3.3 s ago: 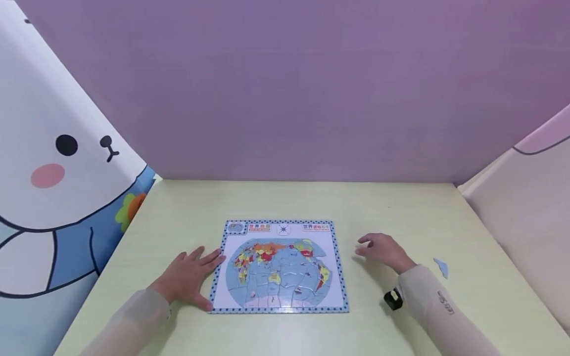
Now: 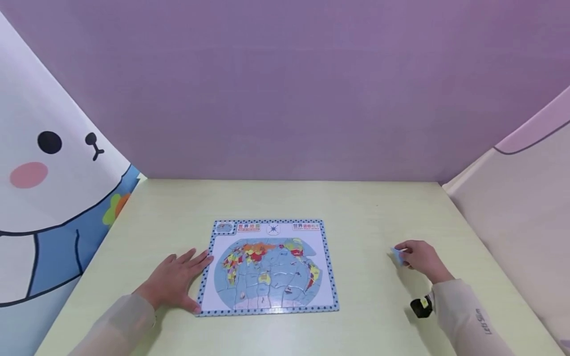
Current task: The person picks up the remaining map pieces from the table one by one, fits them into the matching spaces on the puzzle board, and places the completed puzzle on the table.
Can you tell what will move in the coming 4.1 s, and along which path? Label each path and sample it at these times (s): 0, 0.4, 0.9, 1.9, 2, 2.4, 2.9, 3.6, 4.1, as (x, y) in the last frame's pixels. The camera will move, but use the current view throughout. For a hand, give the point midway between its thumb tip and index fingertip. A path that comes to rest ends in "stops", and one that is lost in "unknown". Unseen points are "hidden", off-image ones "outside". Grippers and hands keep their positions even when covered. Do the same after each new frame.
light blue puzzle piece: (398, 256) (380, 256) (359, 255) (333, 256) (332, 256) (322, 257) (316, 258) stops
right hand: (398, 254) (380, 253) (359, 253) (331, 253) (329, 254) (319, 255) (315, 256) stops

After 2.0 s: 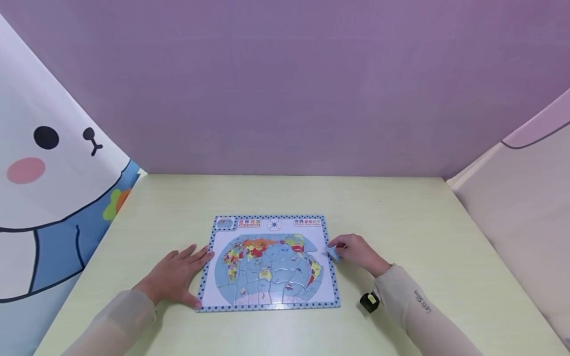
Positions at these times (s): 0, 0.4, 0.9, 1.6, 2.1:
light blue puzzle piece: (333, 253) (324, 253) (317, 254) stops
right hand: (330, 250) (321, 251) (316, 253) stops

